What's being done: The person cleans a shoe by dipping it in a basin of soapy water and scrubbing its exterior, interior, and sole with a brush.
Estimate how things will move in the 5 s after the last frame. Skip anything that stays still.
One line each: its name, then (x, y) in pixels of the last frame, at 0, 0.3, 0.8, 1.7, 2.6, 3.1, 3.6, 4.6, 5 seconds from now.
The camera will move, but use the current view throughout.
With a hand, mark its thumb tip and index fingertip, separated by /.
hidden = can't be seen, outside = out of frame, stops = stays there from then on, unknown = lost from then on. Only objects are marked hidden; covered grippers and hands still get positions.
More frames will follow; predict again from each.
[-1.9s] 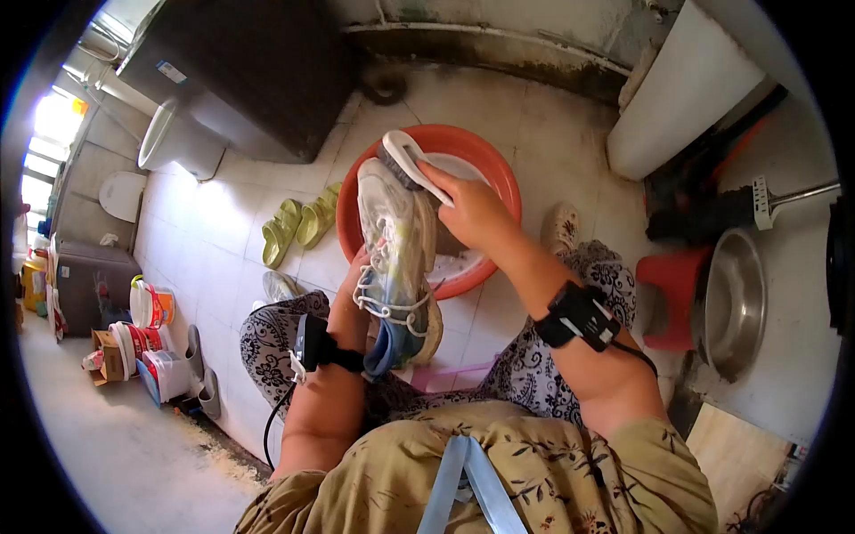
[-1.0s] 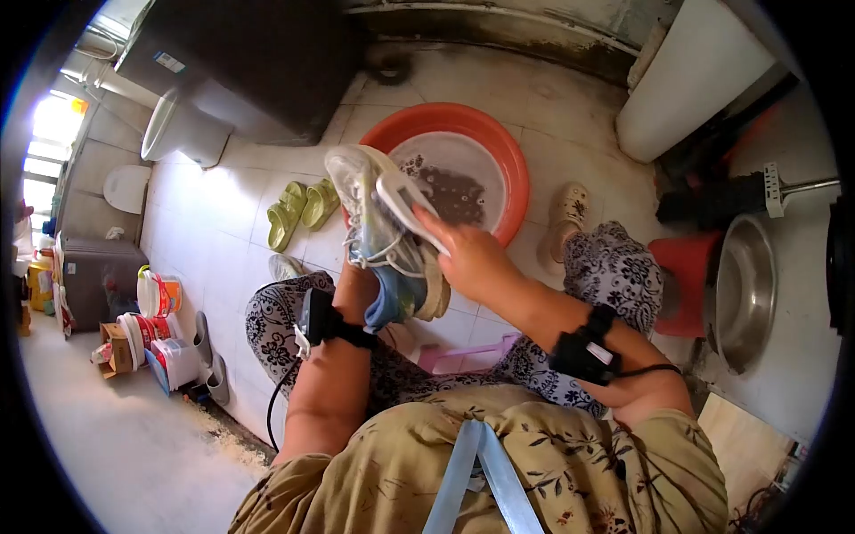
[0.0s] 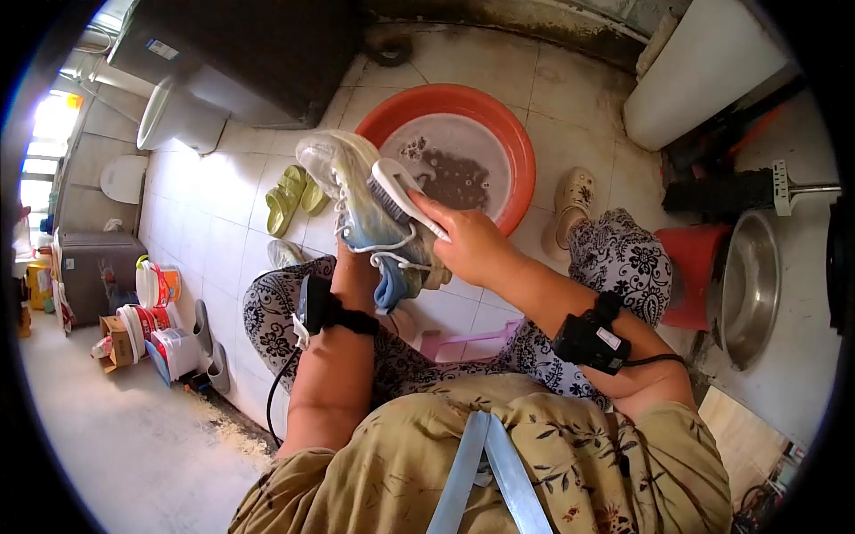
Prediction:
blue and white sneaker: (369, 214) (346, 205) (362, 206) (378, 193) (426, 225) (415, 217) (416, 218) (412, 222) (427, 215)
white scrub brush: (405, 196) (454, 244) (439, 216) (415, 178) (420, 156) (414, 171) (419, 174) (418, 173) (434, 178)
left hand: (349, 207)/(374, 195) (319, 191)/(337, 176) (367, 228)/(374, 208) (359, 177)/(374, 166) (415, 214)/(412, 184) (413, 213)/(405, 180) (415, 213)/(408, 179) (412, 223)/(409, 186) (420, 211)/(416, 174)
right hand: (449, 240)/(420, 191) (496, 267)/(462, 231) (433, 205)/(416, 219) (423, 243)/(429, 172) (434, 196)/(429, 166) (432, 207)/(425, 177) (439, 186)/(433, 159) (442, 216)/(431, 181) (452, 202)/(448, 163)

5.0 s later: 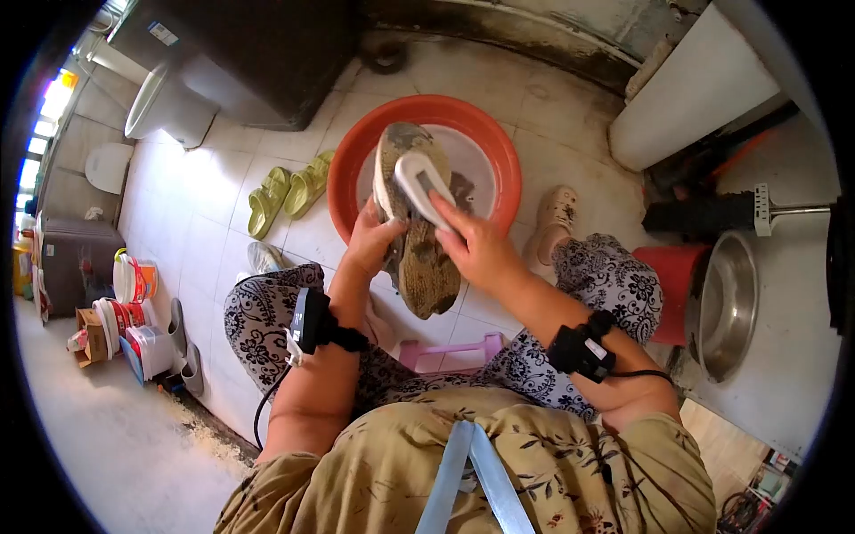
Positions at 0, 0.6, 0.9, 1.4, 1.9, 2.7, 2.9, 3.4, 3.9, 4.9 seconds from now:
blue and white sneaker: (415, 227) (369, 218) (389, 222) (363, 206) (348, 207) (345, 201) (357, 190) (406, 183) (405, 215) (428, 188)
white scrub brush: (425, 190) (428, 257) (409, 203) (432, 216) (434, 237) (423, 225) (469, 208) (470, 180) (467, 187) (466, 178)
left hand: (409, 222)/(406, 184) (354, 197)/(348, 182) (375, 197)/(362, 174) (339, 196)/(337, 185) (327, 194)/(318, 189) (330, 191)/(319, 183) (339, 177)/(326, 171) (415, 191)/(393, 159) (421, 220)/(420, 215) (418, 221)/(411, 190)
right hand: (442, 215)/(441, 175) (451, 289)/(434, 254) (428, 238)/(418, 204) (445, 247)/(436, 214) (453, 268)/(439, 232) (439, 257)/(427, 221) (471, 235)/(473, 206) (471, 206)/(478, 180) (467, 206)/(476, 189) (462, 199)/(472, 181)

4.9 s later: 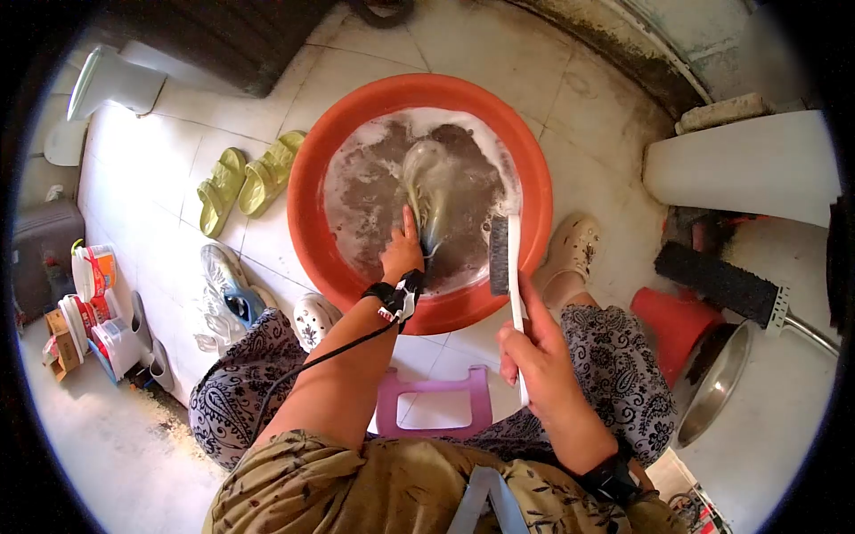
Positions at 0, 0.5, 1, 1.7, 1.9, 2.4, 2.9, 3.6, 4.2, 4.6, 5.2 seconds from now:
blue and white sneaker: (427, 203) (447, 207) (451, 262) (440, 295) (432, 296) (402, 318) (406, 338) (394, 340) (405, 352) (426, 333) (395, 345)
white scrub brush: (510, 278) (528, 273) (533, 267) (503, 241) (503, 230) (473, 250) (453, 284) (393, 296) (400, 297) (411, 314) (364, 332)
left hand: (410, 247)/(405, 204) (427, 223)/(420, 217) (429, 256)/(423, 246) (418, 322)/(400, 315) (373, 298)/(391, 296) (364, 332)/(406, 308) (400, 327)/(427, 312) (410, 318)/(422, 304) (413, 333)/(433, 315) (409, 318)/(406, 254) (379, 341)/(392, 288)
right hand: (503, 328)/(516, 275) (517, 320)/(528, 269) (501, 298)/(503, 275) (473, 283)/(483, 262) (475, 277)/(472, 261) (450, 307)/(445, 280) (455, 336)/(446, 274) (441, 316)/(422, 281) (444, 328)/(424, 291) (440, 357)/(426, 315) (386, 365)/(362, 319)

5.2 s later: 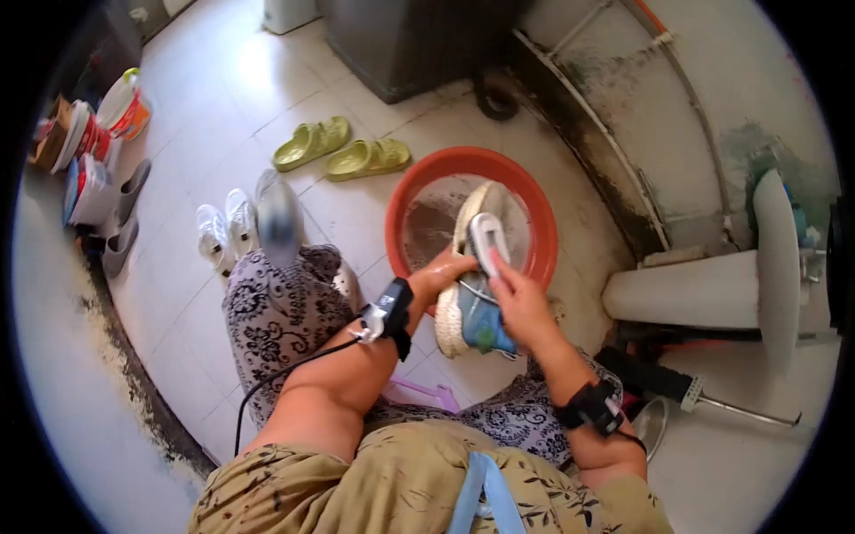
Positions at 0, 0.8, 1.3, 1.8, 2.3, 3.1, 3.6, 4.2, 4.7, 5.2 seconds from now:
blue and white sneaker: (476, 278) (473, 293) (475, 278) (477, 279) (491, 283) (491, 303) (479, 292) (466, 283) (489, 290) (506, 319)
white scrub brush: (490, 246) (495, 247) (497, 250) (508, 264) (519, 238) (534, 246) (515, 280) (532, 249) (569, 246) (529, 264)
left hand: (479, 264)/(486, 247) (488, 273)/(488, 242) (482, 261)/(488, 249) (488, 265)/(492, 265) (491, 263)/(499, 279) (489, 269)/(498, 294) (485, 263)/(496, 284) (463, 247)/(477, 267) (503, 267)/(495, 266) (510, 291)/(520, 282)
right hand: (492, 269)/(492, 239) (496, 277)/(495, 245) (500, 281)/(503, 250) (511, 282)/(515, 253) (517, 255)/(521, 231) (528, 266)/(533, 243) (515, 299)/(514, 275) (516, 279)/(515, 257) (557, 273)/(563, 251) (520, 304)/(520, 276)

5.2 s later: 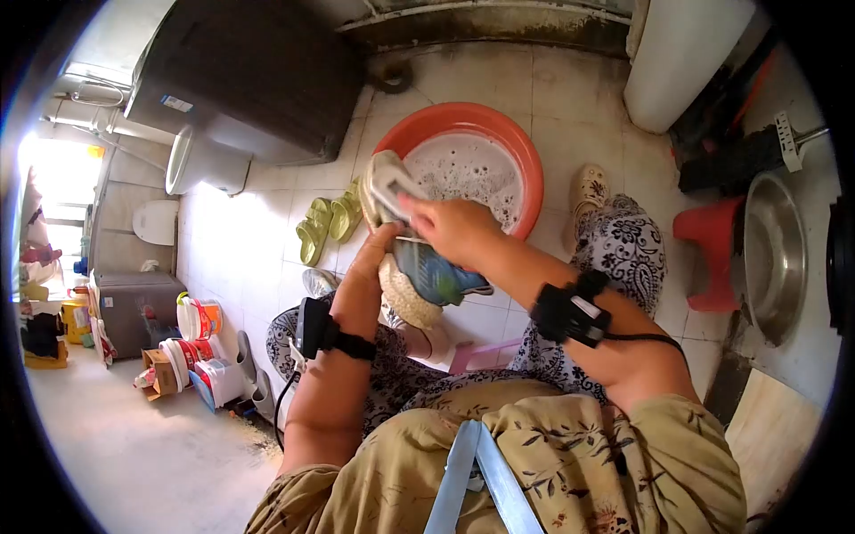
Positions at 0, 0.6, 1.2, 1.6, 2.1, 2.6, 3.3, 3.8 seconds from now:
blue and white sneaker: (414, 251) (414, 245) (401, 241) (397, 244) (407, 244) (431, 246) (402, 238) (410, 241)
white scrub brush: (397, 195) (415, 200) (407, 209) (404, 214) (414, 222) (415, 194) (396, 209) (397, 186)
left hand: (386, 232)/(400, 214) (406, 227)/(411, 213) (377, 224)/(401, 214) (371, 214)/(399, 213) (378, 209)/(404, 211) (386, 205)/(410, 207) (379, 214)/(401, 208) (381, 219)/(416, 221)

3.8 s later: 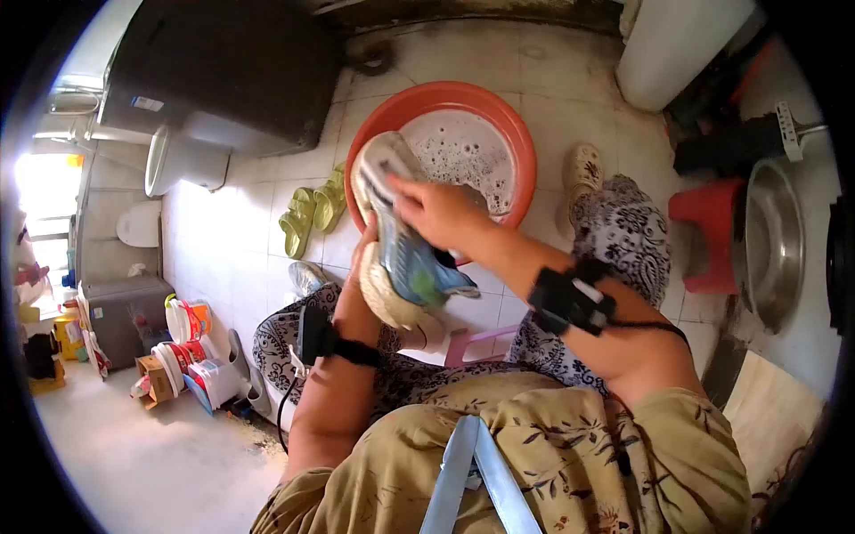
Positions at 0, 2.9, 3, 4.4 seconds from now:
blue and white sneaker: (401, 234) (398, 231) (411, 234) (381, 231)
white scrub brush: (386, 175) (413, 176) (437, 144) (429, 118)
left hand: (368, 211)/(407, 211) (421, 260)/(411, 223) (425, 257)/(411, 209) (417, 260)/(398, 218)
right hand: (404, 212)/(398, 183) (427, 200)/(421, 173) (436, 180)/(436, 154) (440, 156)/(439, 118)

